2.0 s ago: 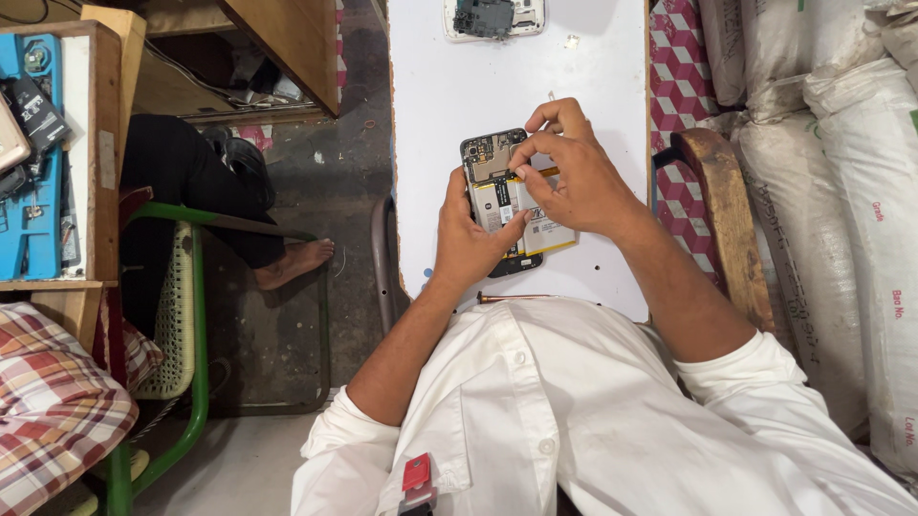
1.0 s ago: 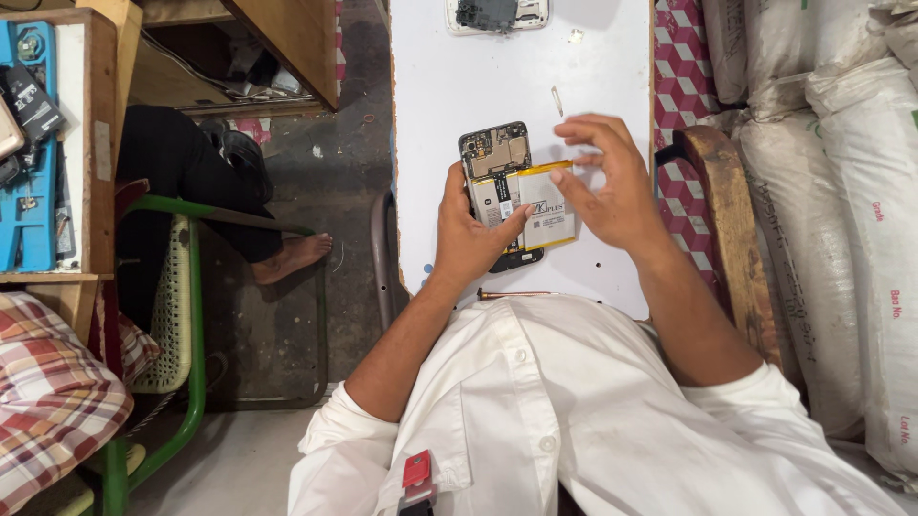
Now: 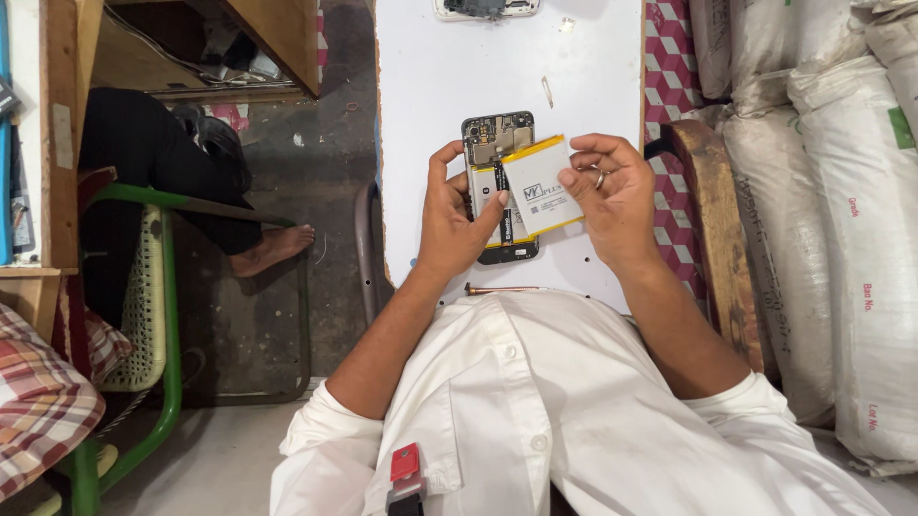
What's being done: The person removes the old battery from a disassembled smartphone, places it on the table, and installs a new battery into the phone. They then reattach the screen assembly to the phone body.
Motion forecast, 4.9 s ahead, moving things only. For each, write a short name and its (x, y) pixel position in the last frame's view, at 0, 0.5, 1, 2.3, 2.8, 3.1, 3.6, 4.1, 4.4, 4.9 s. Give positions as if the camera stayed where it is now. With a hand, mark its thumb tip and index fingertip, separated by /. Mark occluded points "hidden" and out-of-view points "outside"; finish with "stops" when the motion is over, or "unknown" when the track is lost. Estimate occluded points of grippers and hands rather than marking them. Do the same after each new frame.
opened black smartphone: (501, 188) (496, 179) (495, 179) (498, 181) (512, 178) (516, 179) (520, 188) (517, 193) stops
white battery with yellow and orange edges: (544, 185) (552, 191) (541, 199) (575, 152) (588, 132) stops
left hand: (504, 193)/(470, 144) (504, 190)/(505, 174) (503, 195)/(500, 177) (495, 193)/(488, 152) (506, 194)/(459, 128) stops
right hand: (561, 174)/(574, 146) (574, 197)/(584, 196) (524, 228)/(516, 228) (554, 183)/(583, 147) (544, 167)/(550, 144) (544, 161)/(552, 148) (549, 158)/(555, 140) (550, 166)/(547, 150) stops

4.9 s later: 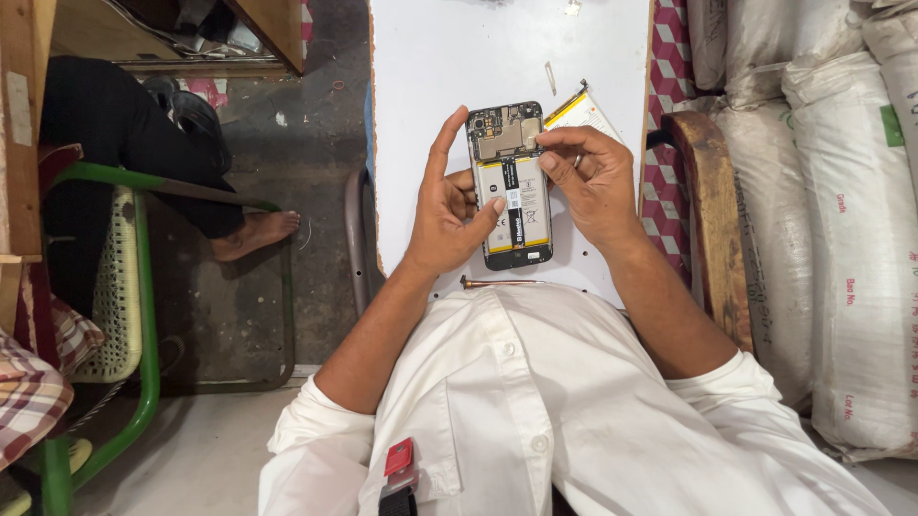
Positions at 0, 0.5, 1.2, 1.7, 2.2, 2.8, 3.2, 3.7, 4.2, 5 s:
left hand: (501, 198)/(456, 110) (505, 194)/(458, 112) (504, 196)/(458, 113) (504, 197)/(456, 114) (506, 197)/(459, 116) (506, 200)/(465, 120) (505, 201)/(464, 120) (507, 207)/(475, 122) (507, 212)/(480, 125) (504, 202)/(466, 120)
right hand: (541, 158)/(541, 141) (541, 156)/(542, 136) (541, 158)/(541, 139) (541, 159)/(542, 141) (541, 159)/(542, 140) (531, 168)/(553, 114) (549, 157)/(552, 117) (539, 162)/(544, 126) (539, 164)/(543, 140) (530, 157)/(534, 127)

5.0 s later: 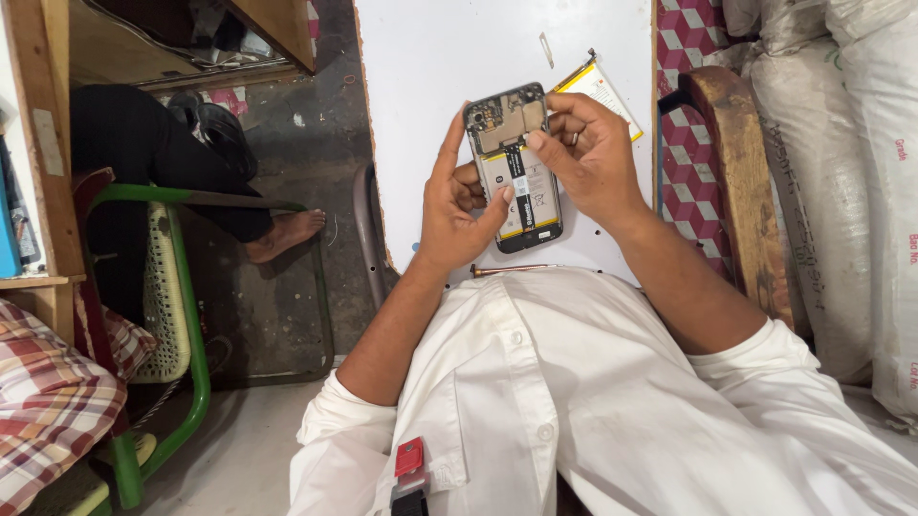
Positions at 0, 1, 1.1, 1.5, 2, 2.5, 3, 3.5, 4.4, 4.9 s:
opened black smartphone: (514, 166) (471, 214) (471, 216) (470, 216) (470, 214) (460, 214) (465, 215) stops
left hand: (504, 188)/(457, 107) (446, 183)/(442, 180) (449, 178)/(441, 172) (454, 171)/(438, 158) (452, 167)/(437, 156) (447, 162)/(431, 161) (450, 162)/(434, 161) (451, 162)/(437, 161) stops
right hand: (526, 139)/(530, 106) (509, 254)/(463, 210) (510, 247)/(465, 211) (495, 193)/(490, 194) (486, 198)/(488, 200) (480, 197)/(483, 196) (484, 196)/(485, 197) stops

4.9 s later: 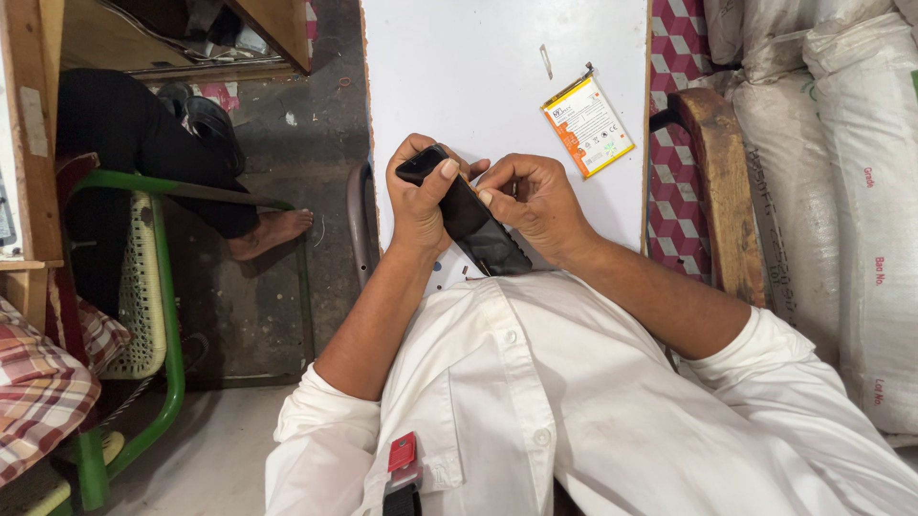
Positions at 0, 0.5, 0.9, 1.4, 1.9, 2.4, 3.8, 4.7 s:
opened black smartphone: (465, 212) (465, 212) (466, 212) (466, 212) (466, 212) (465, 211) (464, 202) (486, 175)
white battery with yellow and orange edges: (588, 126) (588, 126) (588, 126) (588, 126) (588, 126) (588, 126) outside outside
left hand: (455, 160)/(440, 160) (455, 159)/(442, 160) (455, 158)/(441, 161) (455, 159)/(440, 160) (455, 159)/(442, 161) (455, 159)/(440, 159) (448, 152)/(432, 136) (444, 146)/(437, 116)
right hand: (482, 194)/(486, 197) (483, 194)/(486, 197) (484, 193)/(486, 195) (484, 193)/(486, 195) (483, 193)/(486, 196) (484, 194)/(485, 196) (560, 61)/(587, 24) (530, 179)/(515, 173)

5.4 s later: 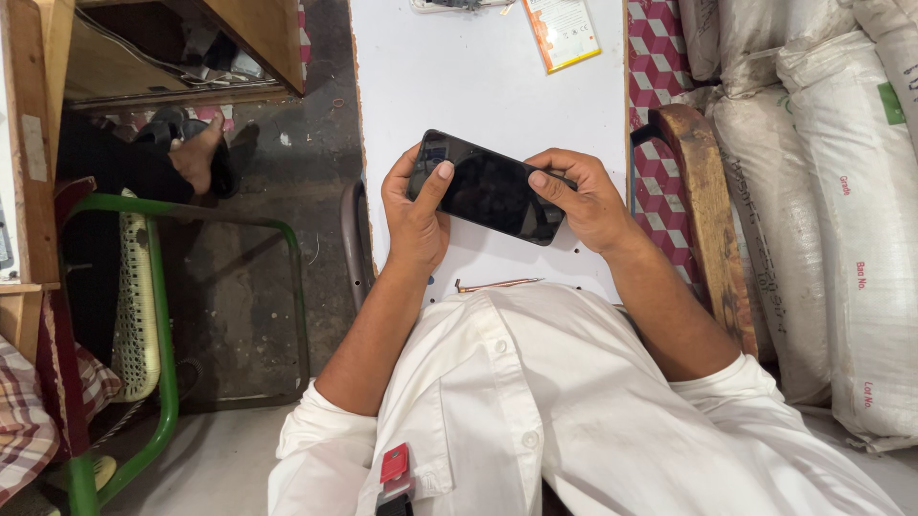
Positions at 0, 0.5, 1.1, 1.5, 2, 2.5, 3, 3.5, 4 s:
left hand: (448, 167)/(445, 146) (448, 168)/(444, 145) (450, 169)/(446, 146) (450, 169)/(444, 148) (450, 171)/(446, 149) (451, 171)/(445, 149) (450, 170)/(446, 147) (457, 174)/(450, 144) (432, 199)/(442, 195)
right hand: (532, 175)/(518, 177) (533, 174)/(518, 175) (540, 171)/(520, 177) (541, 170)/(519, 176) (541, 170)/(518, 178) (541, 171)/(519, 179) (541, 171)/(519, 177) (536, 221)/(537, 191) (547, 192)/(539, 187)

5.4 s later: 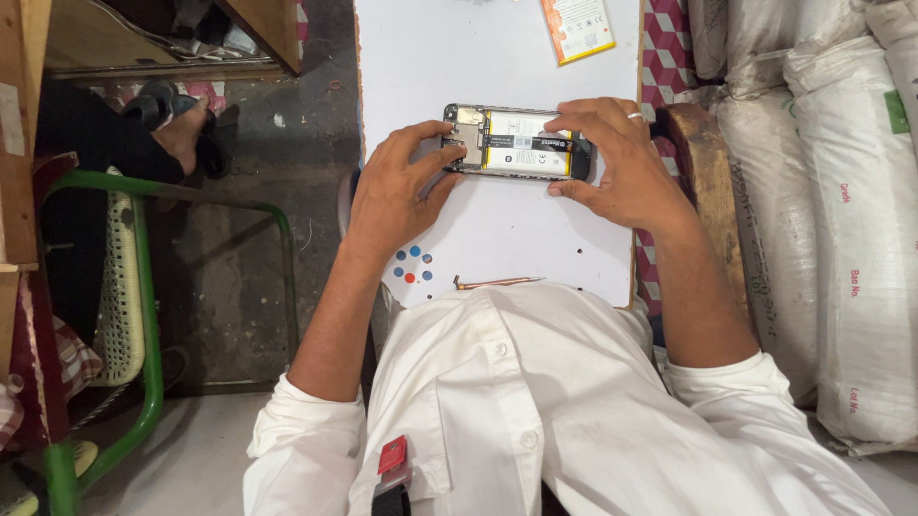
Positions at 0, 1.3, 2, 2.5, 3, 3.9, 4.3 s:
opened black smartphone: (518, 143) (493, 136) (495, 135) (493, 135) (500, 146) (500, 156) (498, 157)
left hand: (459, 181)/(460, 149) (441, 157)/(444, 127) (443, 156)/(443, 123) (440, 156)/(440, 126) (450, 163)/(448, 135) (453, 173)/(447, 142) (452, 173)/(448, 143)
right hand: (549, 196)/(552, 129) (539, 208)/(554, 173) (546, 199)/(556, 178) (542, 202)/(565, 160) (532, 214)/(555, 146) (529, 219)/(549, 153) (530, 220)/(550, 155)

